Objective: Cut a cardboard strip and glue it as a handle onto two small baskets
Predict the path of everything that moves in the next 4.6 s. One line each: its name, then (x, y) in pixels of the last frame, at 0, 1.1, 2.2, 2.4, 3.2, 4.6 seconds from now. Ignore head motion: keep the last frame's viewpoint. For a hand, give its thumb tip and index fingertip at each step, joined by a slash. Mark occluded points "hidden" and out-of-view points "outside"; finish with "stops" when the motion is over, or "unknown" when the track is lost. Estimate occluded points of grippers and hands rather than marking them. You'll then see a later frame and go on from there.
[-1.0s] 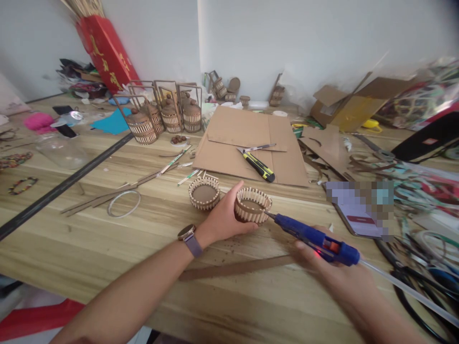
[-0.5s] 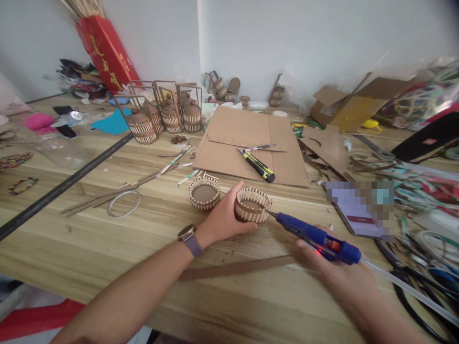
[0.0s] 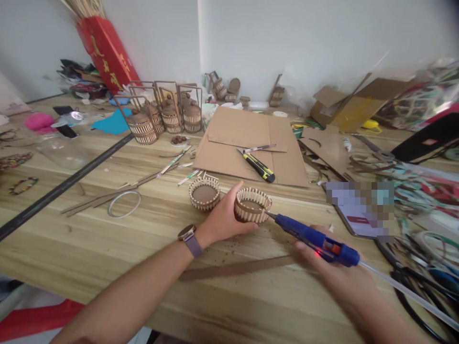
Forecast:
blue hot glue gun: (317, 241) (320, 246) (312, 243) (312, 243) (311, 246) (357, 221)
right hand: (294, 239)/(303, 249) (294, 242)/(303, 249) (292, 241)/(302, 252) (292, 240)/(303, 251) (292, 244)/(304, 254) (325, 219)/(320, 216)

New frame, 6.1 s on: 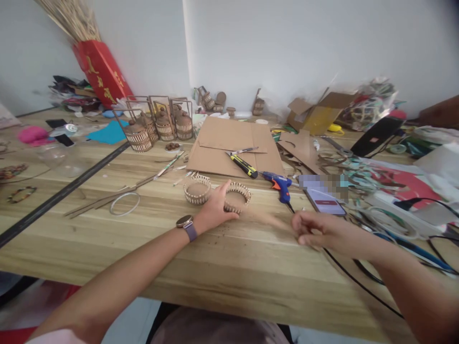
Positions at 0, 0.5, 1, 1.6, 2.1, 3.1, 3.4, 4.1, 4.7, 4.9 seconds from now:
long cardboard strip: (267, 220) (293, 132) (304, 120) (305, 119) (297, 116) (291, 114) (289, 113) (285, 113) stops
left hand: (238, 216)/(232, 180) (258, 231)/(255, 229) (255, 241)/(247, 247) (243, 225)/(241, 204) (244, 221)/(238, 211) (248, 211)/(241, 213) (249, 209)/(240, 213) (245, 216)/(240, 212) stops
right hand: (293, 237)/(300, 235) (264, 198)/(270, 198) (261, 209)/(264, 218) (253, 200)/(252, 205) (250, 197)/(249, 201) (249, 195)/(249, 200) (249, 195)/(248, 199) (248, 207)/(245, 204) (246, 209)/(245, 210) (245, 209)/(244, 210)

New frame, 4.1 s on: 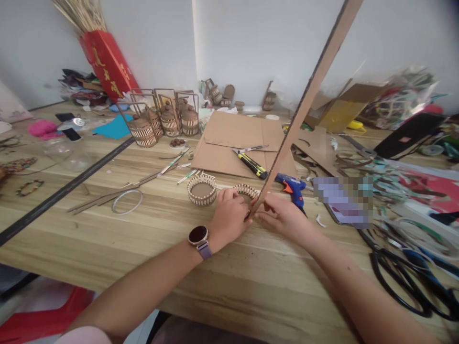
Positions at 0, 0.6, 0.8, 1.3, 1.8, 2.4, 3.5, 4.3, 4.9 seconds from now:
small round woven basket: (202, 190) (202, 190) (202, 190) (202, 190) (202, 190) (202, 190) (224, 175) (247, 192) (248, 192)
long cardboard strip: (305, 107) (304, 110) (303, 110) (297, 109) (293, 109) (300, 106) (304, 100) (304, 86) (300, 90)
left hand: (252, 221)/(247, 216) (250, 223)/(244, 217) (250, 222)/(245, 219) (250, 222)/(246, 219) (252, 217)/(245, 213) (251, 217)/(245, 220) (211, 187)/(213, 193) (234, 200)/(236, 204) (238, 202)/(238, 206)
right hand: (257, 212)/(254, 210) (255, 215)/(254, 216) (254, 215)/(252, 216) (254, 214)/(252, 215) (256, 213)/(255, 214) (255, 214)/(253, 213) (266, 201)/(263, 197) (270, 199)/(264, 197) (268, 206)/(265, 209)

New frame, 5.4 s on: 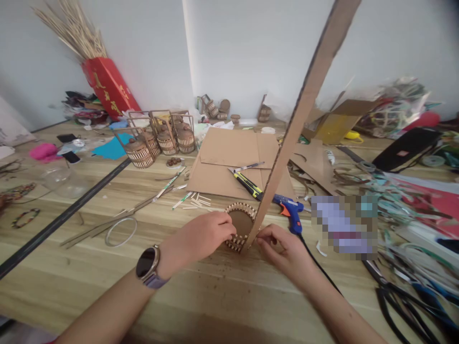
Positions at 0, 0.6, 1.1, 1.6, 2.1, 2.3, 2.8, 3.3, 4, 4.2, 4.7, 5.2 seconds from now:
long cardboard strip: (298, 122) (292, 120) (293, 118) (301, 124) (273, 131) (281, 135) (283, 131) (287, 144) (291, 143) (288, 144) (282, 140) (278, 142)
left hand: (230, 232)/(232, 237) (230, 234)/(232, 236) (251, 224)/(270, 206) (276, 237)/(292, 224) (256, 237)/(276, 230) (255, 239)/(273, 230) unknown
right hand: (261, 237)/(259, 244) (260, 237)/(258, 243) (264, 234)/(262, 240) (266, 229)/(259, 230) (260, 235)/(251, 224) (259, 234)/(252, 226) (280, 214)/(242, 212) (244, 226)/(233, 216) (248, 221)/(237, 213) (247, 210)/(243, 216) (245, 209)/(243, 216) (243, 210)/(247, 221)

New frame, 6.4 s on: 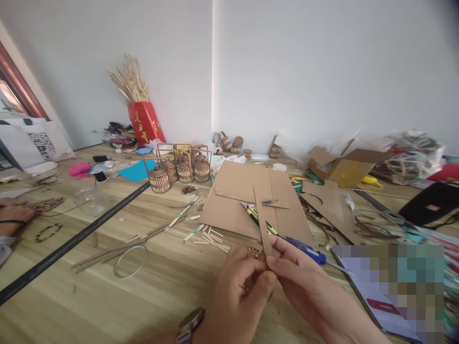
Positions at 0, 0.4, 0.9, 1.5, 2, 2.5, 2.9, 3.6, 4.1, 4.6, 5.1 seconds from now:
small round woven basket: (253, 305) (253, 305) (237, 321) (229, 322) stops
small round woven basket: (253, 269) (253, 269) (245, 296) (232, 302) stops
long cardboard strip: (263, 229) (268, 225) (286, 235) (272, 269) (263, 269) (259, 267) (263, 269) (262, 270) (256, 268) (255, 269) (275, 275)
left hand: (274, 270)/(275, 286) (265, 253)/(265, 278) (242, 253)/(233, 278) (226, 260)/(210, 277) (225, 257)/(211, 274) (267, 245)/(249, 257) (284, 270)/(264, 278) (289, 269)/(267, 275) (273, 247)/(265, 247) (254, 289)/(244, 260) (271, 276)/(259, 288)
right hand: (263, 255)/(253, 243) (275, 228)/(264, 236) (273, 262)/(250, 274) (318, 252)/(293, 260) (295, 280)/(282, 264) (292, 278)/(282, 267) (289, 277)/(274, 262) (286, 270)/(282, 267) (280, 275)/(273, 269) (275, 276)/(271, 270) (278, 280)/(274, 271)

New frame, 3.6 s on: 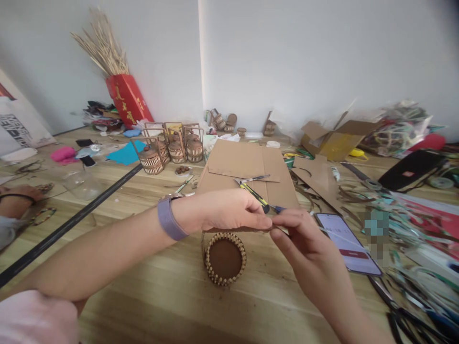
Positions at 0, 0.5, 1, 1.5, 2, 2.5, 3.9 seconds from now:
long cardboard strip: (251, 229) (246, 230) (245, 230) (262, 232) (261, 242) hidden (240, 230)
left hand: (275, 226)/(256, 233) (261, 209)/(254, 211) (243, 243)/(235, 222) (259, 233)/(248, 243) (262, 233)/(249, 244) (260, 235)/(260, 235) (224, 214)/(230, 215)
right hand: (272, 227)/(268, 225) (267, 232)/(262, 229) (263, 233)/(259, 230) (265, 235)/(262, 229) (261, 239)/(257, 236) (259, 238)/(252, 239) (258, 241)/(254, 249)

